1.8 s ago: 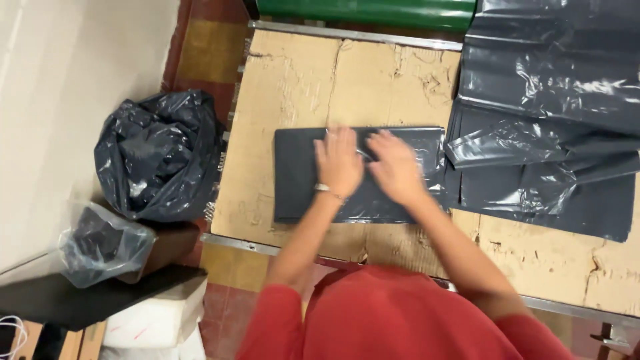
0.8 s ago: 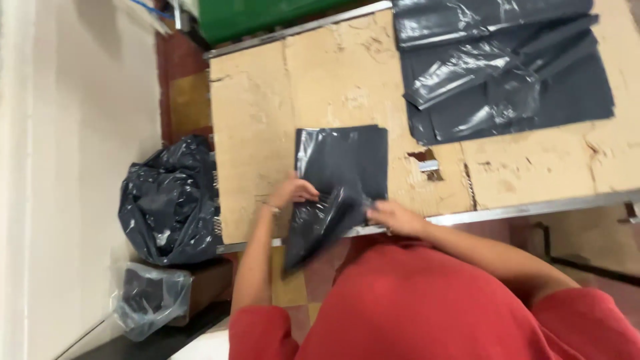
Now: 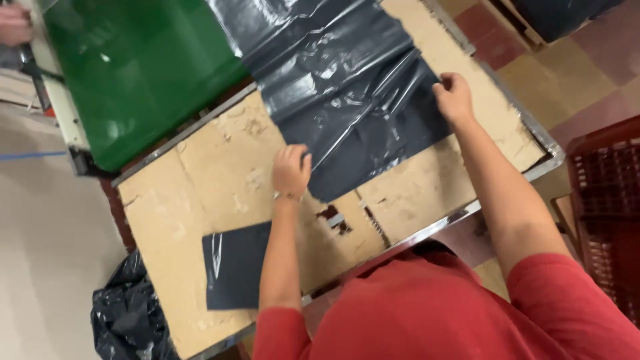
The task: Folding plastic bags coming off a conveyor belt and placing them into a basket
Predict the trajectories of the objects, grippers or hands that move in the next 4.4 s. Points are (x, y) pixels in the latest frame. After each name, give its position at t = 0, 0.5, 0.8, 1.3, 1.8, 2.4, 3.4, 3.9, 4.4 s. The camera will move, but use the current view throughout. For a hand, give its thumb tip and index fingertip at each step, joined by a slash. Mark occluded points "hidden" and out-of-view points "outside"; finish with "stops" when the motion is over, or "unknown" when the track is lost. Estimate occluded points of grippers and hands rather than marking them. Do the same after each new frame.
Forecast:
black plastic bag stack: (335, 75) (325, 79) (324, 74) (329, 78) (340, 79) (327, 81) (411, 184) (346, 108) (358, 118)
left hand: (308, 157)/(305, 151) (338, 111)/(324, 115) (337, 114)/(325, 111) (337, 123)/(335, 135) (397, 176)/(398, 170) (393, 186)/(378, 154) (421, 342)/(418, 354) (262, 156)/(294, 150) (351, 121)/(333, 106)
right hand: (434, 87)/(439, 78) (408, 61)/(413, 71) (400, 66)/(409, 60) (412, 96)/(418, 79) (434, 77)/(427, 73) (405, 113)/(399, 86) (583, 192)/(563, 190) (382, 25)/(393, 29) (358, 32)/(371, 7)

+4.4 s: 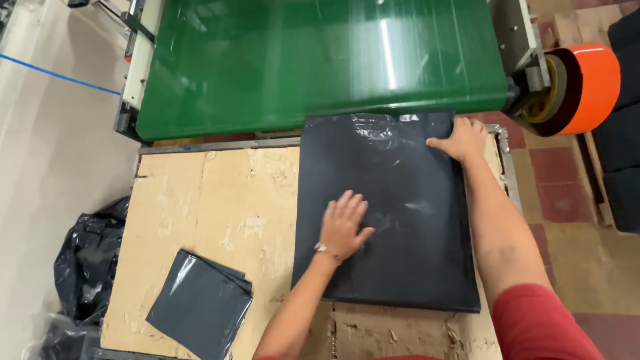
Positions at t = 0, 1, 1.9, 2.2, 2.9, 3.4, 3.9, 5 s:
black plastic bag stack: (200, 304) (200, 304) (200, 304) (200, 304) (200, 304) (219, 283) (207, 318) (191, 319)
black plastic bag stack: (385, 210) (383, 247) (402, 282) (422, 276) (382, 316) (270, 304) (223, 265) (202, 308)
left hand: (370, 227)/(362, 201) (340, 215)/(317, 194) (379, 301)/(379, 304) (368, 256)/(364, 254) (280, 354)/(272, 334) (191, 277)/(180, 272) (130, 278)/(166, 275) (176, 292)/(172, 278)
right hand: (428, 141)/(454, 123) (429, 270)/(412, 255) (394, 349)/(386, 338) (448, 320)/(437, 313) (377, 310)/(381, 287) (244, 322)/(247, 312) (190, 302)/(199, 289) (183, 352)/(200, 297)

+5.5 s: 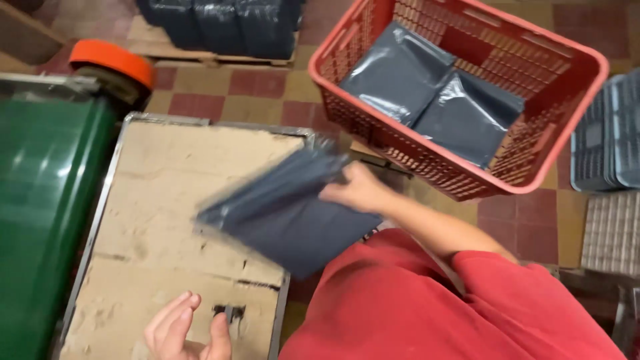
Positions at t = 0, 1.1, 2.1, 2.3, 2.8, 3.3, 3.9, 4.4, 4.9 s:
black plastic bag stack: (285, 208) (407, 77) hidden hidden hidden hidden hidden hidden hidden
black plastic bag stack: hidden hidden outside outside outside (169, 188) stops
left hand: (220, 311)/(188, 307) (231, 310)/(226, 301) outside outside outside outside outside outside outside
right hand: (330, 191)/(324, 177) (472, 83)/(468, 83) (177, 256)/(174, 248) (132, 253)/(137, 244) (72, 230)/(81, 235) (263, 338)/(259, 336) outside (189, 346)/(188, 315) (223, 324)/(223, 317)

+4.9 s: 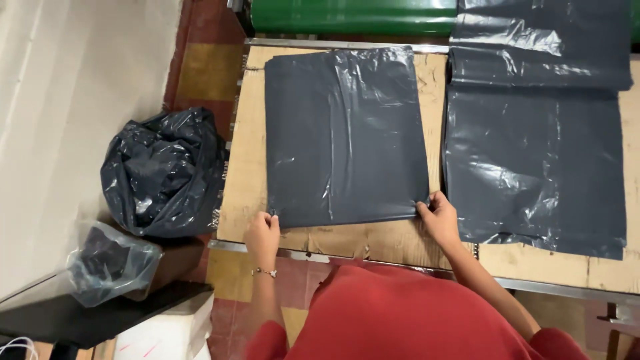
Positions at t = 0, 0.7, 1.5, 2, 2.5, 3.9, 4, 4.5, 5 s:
black plastic bag stack: (345, 138) (343, 137) (353, 180) (348, 186) (350, 201) (336, 203) stops
black plastic bag stack: (538, 115) (538, 115) (538, 115) (538, 115) (538, 115) (509, 111) (508, 102) (542, 169) (573, 228)
left hand: (276, 218)/(270, 222) (363, 163)/(350, 136) (285, 144)/(276, 138) (334, 180)/(314, 152) (333, 266)/(319, 260) (462, 243)/(469, 196) (459, 228)/(473, 192) (518, 289)/(502, 257) (563, 212)/(539, 227)
right hand: (420, 203)/(427, 202) (386, 82)/(404, 45) (416, 210)/(417, 204) (365, 178)/(375, 147) (331, 260)/(328, 238) (629, 167)/(625, 165) outside outside unknown

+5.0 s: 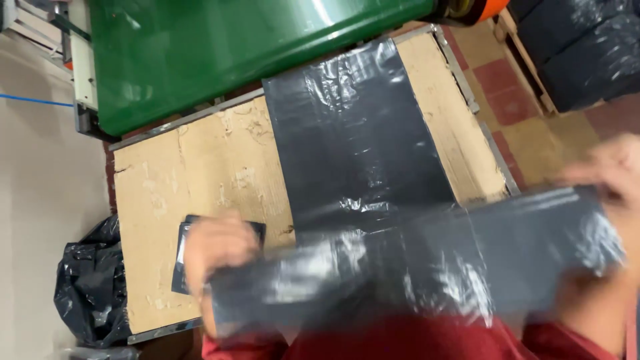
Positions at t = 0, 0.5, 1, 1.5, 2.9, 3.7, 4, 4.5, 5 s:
black plastic bag stack: (385, 205) (352, 141) (351, 140) (352, 169) (365, 186) (404, 183) (344, 215) (207, 254) (191, 262)
left hand: (260, 228)/(253, 246) (285, 152)/(272, 150) (351, 153)/(336, 134) (261, 154)/(283, 148) (359, 256)/(350, 256) (370, 165)/(364, 163) (288, 238)/(268, 231) (171, 256)/(164, 253) (198, 246)/(164, 237)

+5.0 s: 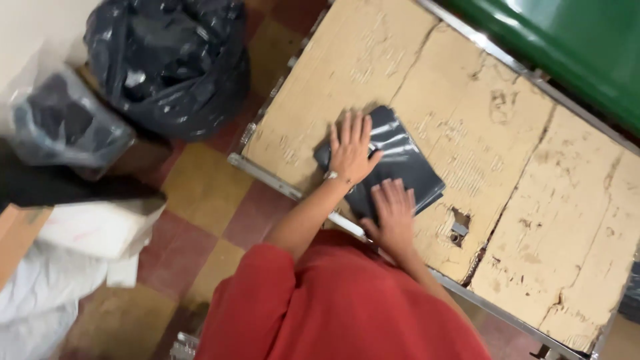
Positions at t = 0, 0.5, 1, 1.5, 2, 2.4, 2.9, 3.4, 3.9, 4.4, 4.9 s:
black plastic bag stack: (376, 168) (375, 176) outside outside outside hidden hidden hidden hidden hidden hidden
black plastic bag stack: (382, 164) (385, 175) outside outside outside outside outside outside hidden hidden hidden
left hand: (382, 151)/(370, 115) (380, 141)/(371, 127) outside outside outside outside outside (468, 346)/(467, 338) (374, 248)/(374, 240) (380, 133)/(379, 131) (377, 126)/(367, 130)
right hand: (364, 217)/(378, 186) (374, 213)/(388, 183) outside outside outside outside outside outside (485, 208)/(505, 204) stops

